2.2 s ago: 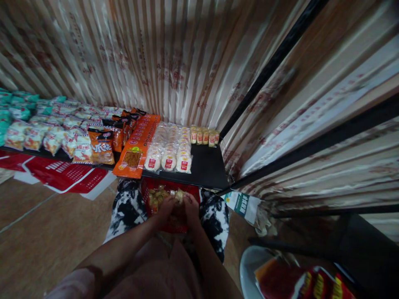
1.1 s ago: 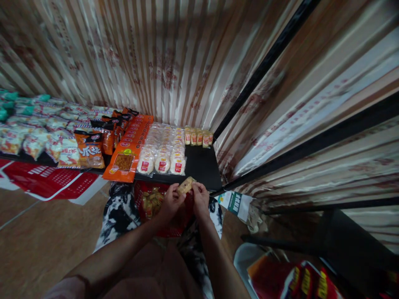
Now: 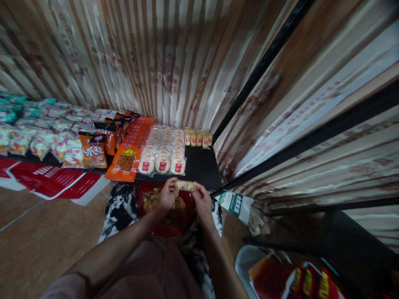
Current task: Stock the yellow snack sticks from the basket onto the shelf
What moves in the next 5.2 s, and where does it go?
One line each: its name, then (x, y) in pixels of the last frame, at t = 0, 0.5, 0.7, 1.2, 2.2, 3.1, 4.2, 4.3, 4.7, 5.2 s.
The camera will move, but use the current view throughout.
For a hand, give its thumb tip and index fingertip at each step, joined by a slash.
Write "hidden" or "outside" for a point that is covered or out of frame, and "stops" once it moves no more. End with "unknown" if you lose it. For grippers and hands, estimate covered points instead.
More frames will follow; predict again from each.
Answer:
yellow snack stick packet: (185, 185) (183, 189) (184, 190) (187, 192) (196, 177) (210, 149) (215, 144) stops
left hand: (180, 190)/(177, 180) (179, 186)/(178, 181) (179, 187)/(178, 180) (180, 187)/(177, 181) (197, 184)/(193, 179) (208, 154)/(211, 154) (207, 149)/(210, 144) (208, 149)/(212, 143) (208, 147)/(212, 143) (206, 145)/(211, 143)
right hand: (192, 189)/(193, 185) (191, 198)/(190, 194) (191, 200)/(188, 198) (196, 199)/(193, 199) (200, 179)/(200, 178) (208, 154)/(211, 150) (214, 147)/(218, 144) (214, 147)/(219, 144) (214, 146)/(217, 145) (212, 149)/(214, 146)

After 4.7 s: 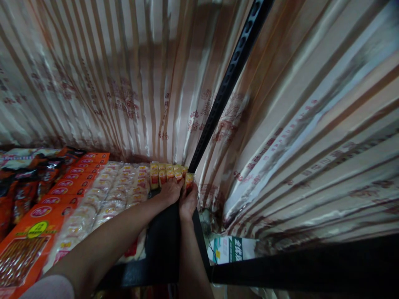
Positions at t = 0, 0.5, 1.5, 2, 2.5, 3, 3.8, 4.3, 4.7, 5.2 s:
left hand: (180, 188)/(185, 181) (176, 187)/(183, 181) (172, 190)/(183, 183) (176, 186)/(180, 185) (177, 188)/(180, 184) (178, 191)/(181, 183) (174, 191)/(180, 183) (181, 189)/(185, 181) (180, 189)/(184, 183) (174, 185)/(179, 174)

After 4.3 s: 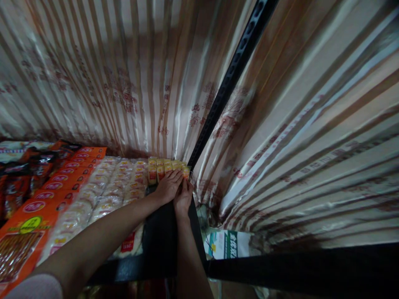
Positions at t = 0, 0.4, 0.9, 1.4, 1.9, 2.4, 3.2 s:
left hand: (179, 186)/(184, 177) (179, 186)/(183, 179) (173, 181)/(178, 171) (174, 181)/(178, 169) (175, 185)/(178, 172) (175, 214)/(178, 200) (121, 259)/(133, 229)

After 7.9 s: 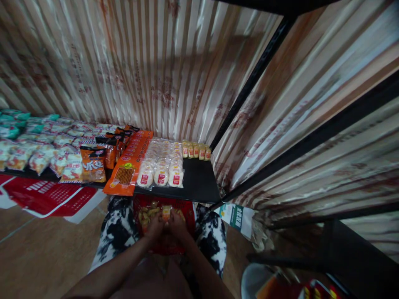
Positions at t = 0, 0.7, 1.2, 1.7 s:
yellow snack stick packet: (166, 213) (180, 205) (192, 192) (196, 183)
left hand: (162, 220)/(165, 214) (175, 211)/(178, 206) (186, 199)/(189, 193) (193, 187)/(193, 182)
right hand: (171, 218)/(168, 214) (184, 211)/(182, 202) (195, 198)/(196, 191) (199, 190)/(199, 183)

